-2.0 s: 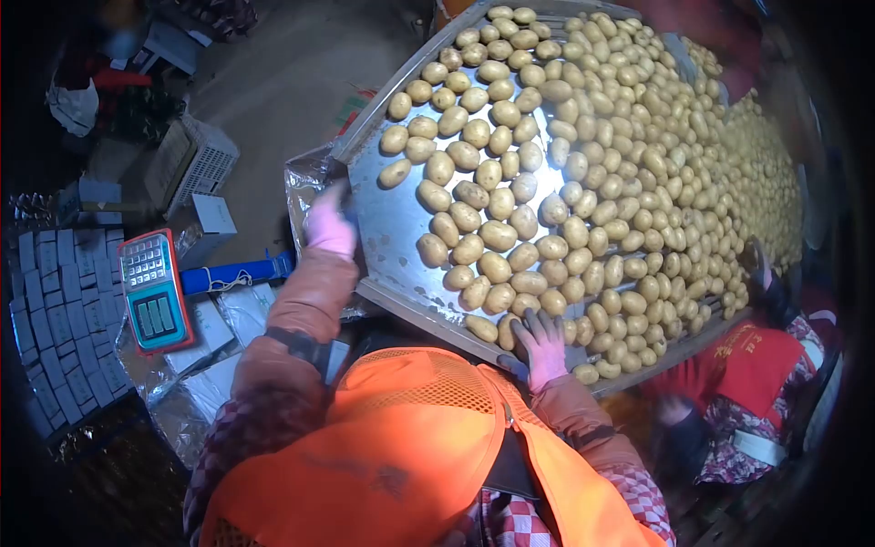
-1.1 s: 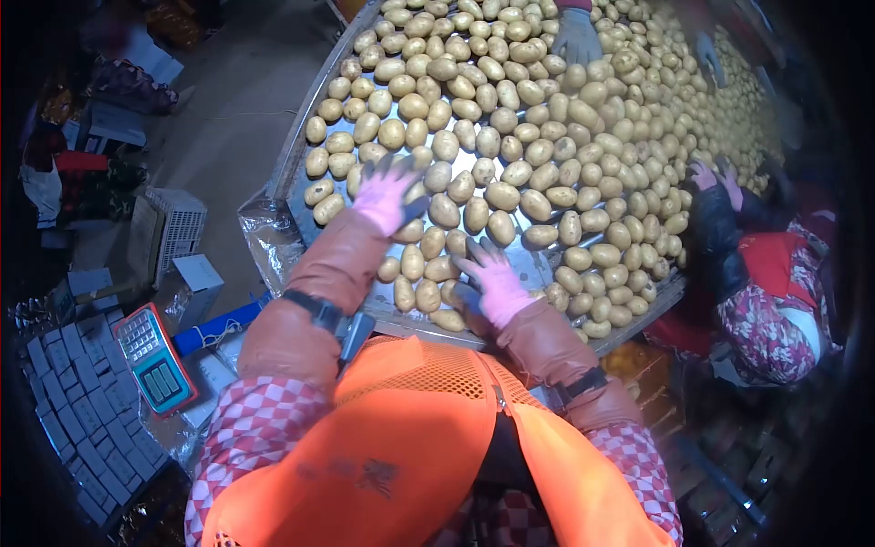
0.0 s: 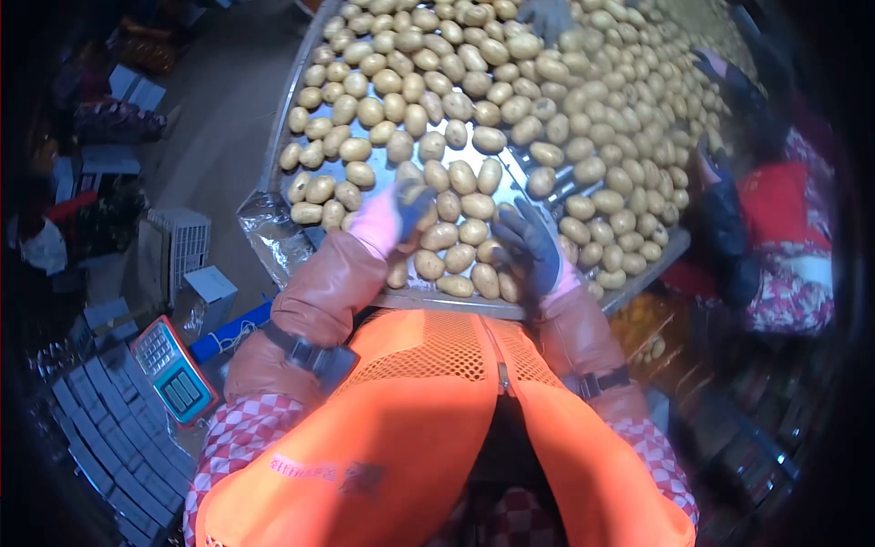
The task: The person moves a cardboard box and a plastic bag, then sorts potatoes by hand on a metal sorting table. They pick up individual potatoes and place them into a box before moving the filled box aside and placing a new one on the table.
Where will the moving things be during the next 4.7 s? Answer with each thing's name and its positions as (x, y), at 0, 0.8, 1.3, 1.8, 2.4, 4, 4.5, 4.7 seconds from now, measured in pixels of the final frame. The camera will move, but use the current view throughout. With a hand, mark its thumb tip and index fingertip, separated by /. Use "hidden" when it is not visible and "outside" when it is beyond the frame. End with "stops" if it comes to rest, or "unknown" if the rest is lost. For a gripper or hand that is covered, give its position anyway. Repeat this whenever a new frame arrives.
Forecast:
yellow potato: hidden hidden hidden (487, 221) (556, 119) hidden hidden hidden
left hand: (433, 202)/(416, 187) (424, 210)/(434, 181) (417, 251)/(430, 222) (443, 141)/(453, 114) (340, 169)/(336, 152) (464, 267)/(481, 239) (414, 269)/(413, 235) (397, 258)/(396, 227)
right hand: (499, 252)/(509, 208) (602, 301)/(625, 284) (465, 198)/(477, 164) (490, 186)/(471, 183) (541, 129)/(545, 106) (632, 319)/(627, 300) (521, 249)/(535, 220) (508, 235)/(513, 204)

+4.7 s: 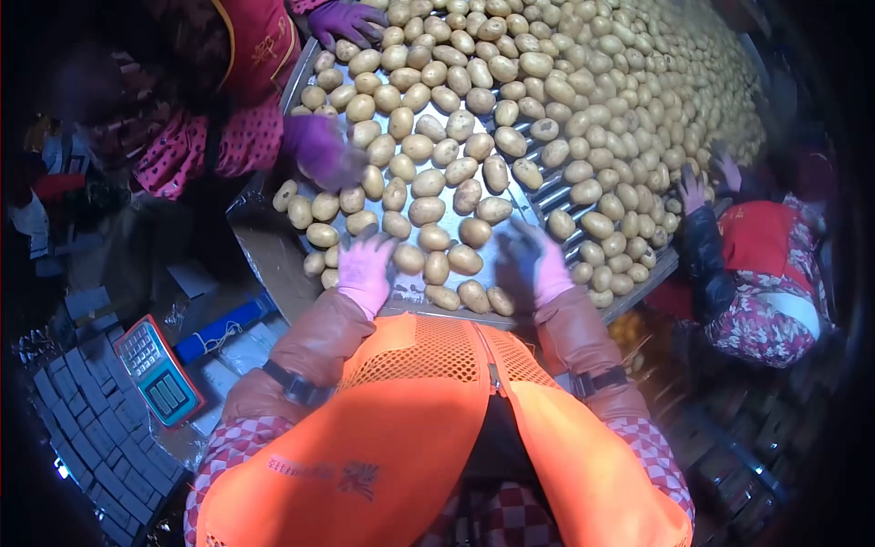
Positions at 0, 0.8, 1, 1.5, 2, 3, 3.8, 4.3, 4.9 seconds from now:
left hand: (398, 268)/(398, 238) (398, 239)/(399, 215) (419, 254)/(430, 228) (444, 158)/(453, 131) (405, 228)/(394, 199) (407, 215)/(408, 187) (497, 165)/(501, 138) (439, 238)/(443, 222) (437, 176)/(445, 149)
right hand: (507, 251)/(513, 221) (530, 239)/(531, 214) (529, 201)/(532, 180) (454, 233)/(452, 205) (520, 144)/(539, 120) (515, 266)/(508, 242) (482, 228)/(475, 200) (488, 222)/(501, 186) (473, 213)/(477, 179)

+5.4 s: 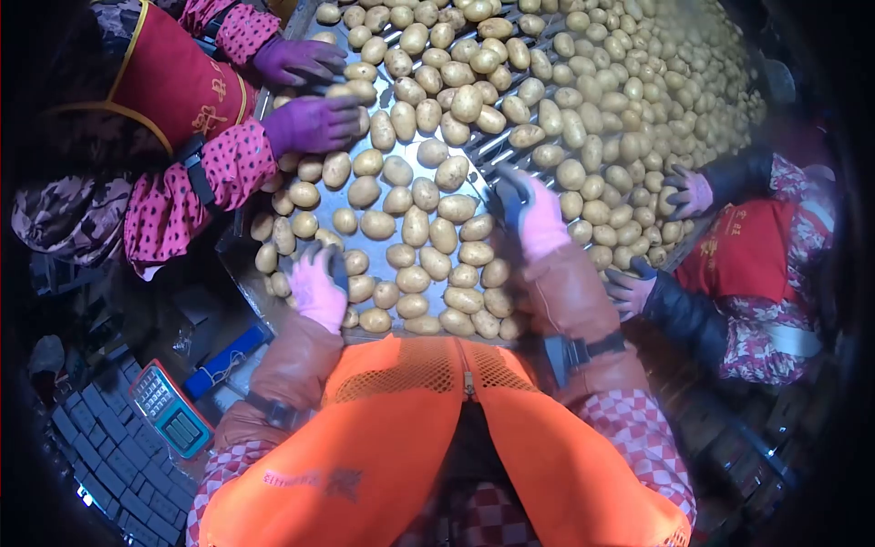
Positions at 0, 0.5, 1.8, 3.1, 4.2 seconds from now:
left hand: (352, 268)/(350, 248) (364, 259)/(358, 240) (427, 232)/(428, 198) (386, 298)/(398, 269) (359, 244)/(355, 221)
right hand: (504, 187)/(501, 166) (461, 215)/(455, 192) (484, 156)/(482, 131) (581, 302)/(594, 283) (517, 245)/(518, 224)

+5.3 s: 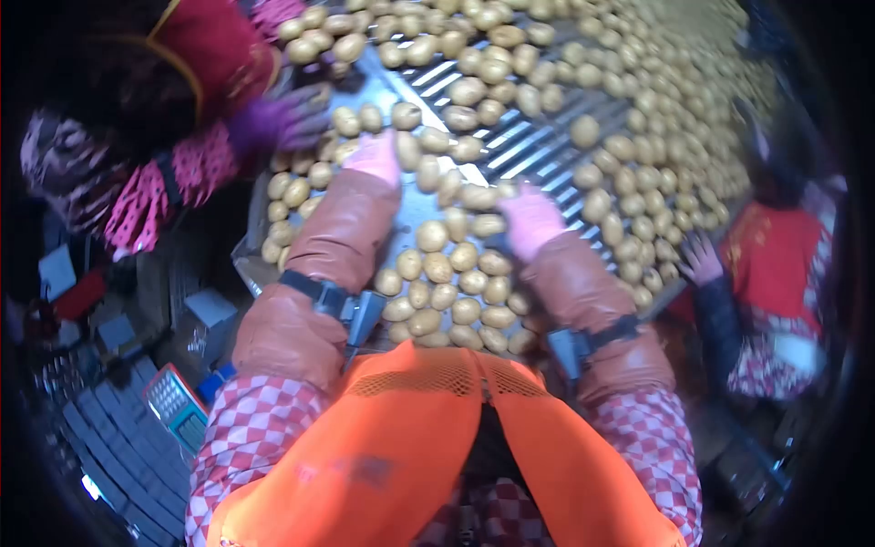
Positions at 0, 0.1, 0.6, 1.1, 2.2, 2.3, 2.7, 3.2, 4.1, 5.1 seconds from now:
handful of oblong potatoes: hidden hidden (558, 303) (590, 339) hidden hidden hidden hidden hidden hidden
left hand: (387, 155)/(387, 134) (395, 168)/(388, 150) (517, 287)/(513, 248) (477, 291)/(486, 259) (383, 301)/(378, 277) (398, 284)/(396, 258) (327, 287)/(317, 269) (335, 277)/(331, 262) (279, 294)/(278, 276) (264, 249)/(258, 227)
right hand: (504, 230)/(501, 200) (494, 243)/(487, 215) (595, 304)/(568, 310) (615, 351)/(593, 331) (495, 322)/(494, 332) (463, 325)/(468, 320) (542, 208)/(545, 194) (538, 250)/(562, 214) (509, 302)/(507, 291) (449, 316)/(443, 298)

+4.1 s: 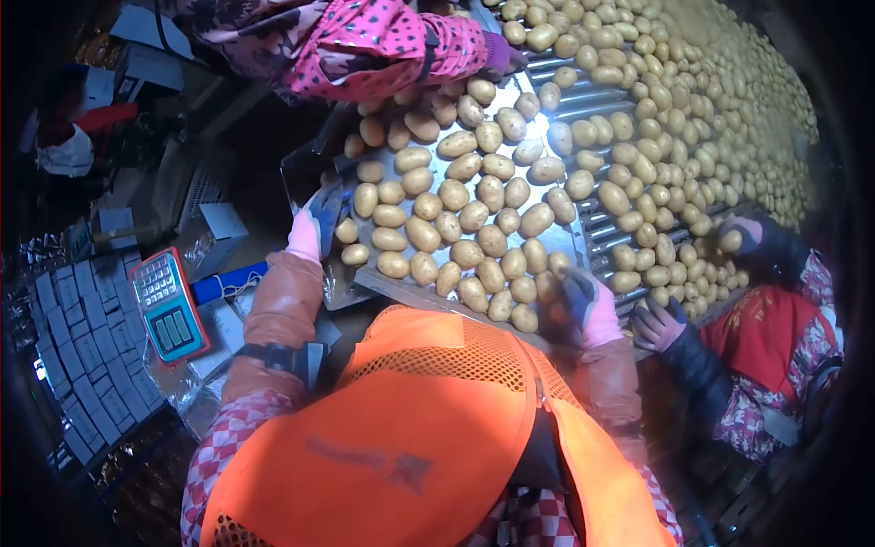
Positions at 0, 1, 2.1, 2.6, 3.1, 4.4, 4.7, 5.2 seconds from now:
handful of yellow potatoes: hidden (516, 291) (534, 209) (578, 282) (578, 333) (597, 362) (607, 402) hidden
left hand: (347, 199)/(349, 184) (342, 155)/(341, 134) (481, 160)/(489, 143) (431, 223)/(428, 194) (455, 205)/(470, 184) (621, 292)/(622, 276) (581, 413)/(612, 419) (526, 314)/(558, 297)
right hand: (564, 281)/(562, 273) (503, 280)/(499, 263) (556, 181)/(512, 173) (618, 272)/(580, 240) (612, 329)/(583, 296) (623, 366)/(614, 355) (610, 410)/(622, 395) (563, 470)/(563, 453)

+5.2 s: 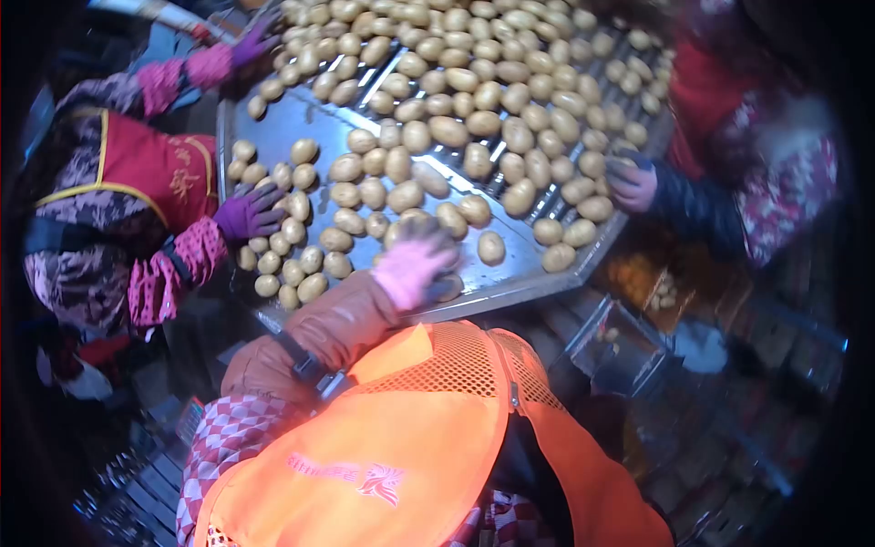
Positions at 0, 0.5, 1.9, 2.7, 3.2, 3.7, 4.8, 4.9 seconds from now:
handful of small potatoes: hidden hidden hidden hidden (527, 176) (489, 238) hidden hidden
left hand: (447, 281)/(462, 247) (370, 300)/(367, 272) (328, 251)/(316, 230) (374, 231)/(368, 200) (407, 211)/(407, 190) (458, 260)/(463, 226) (367, 303)/(361, 279) (386, 303)/(389, 276)
right hand: (632, 379)/(622, 363) (532, 155)/(525, 140) (478, 173)/(468, 149) (467, 128)/(467, 107) (528, 159)/(506, 151) (495, 248)/(477, 222) (459, 242)/(456, 209) (443, 246)/(441, 209)

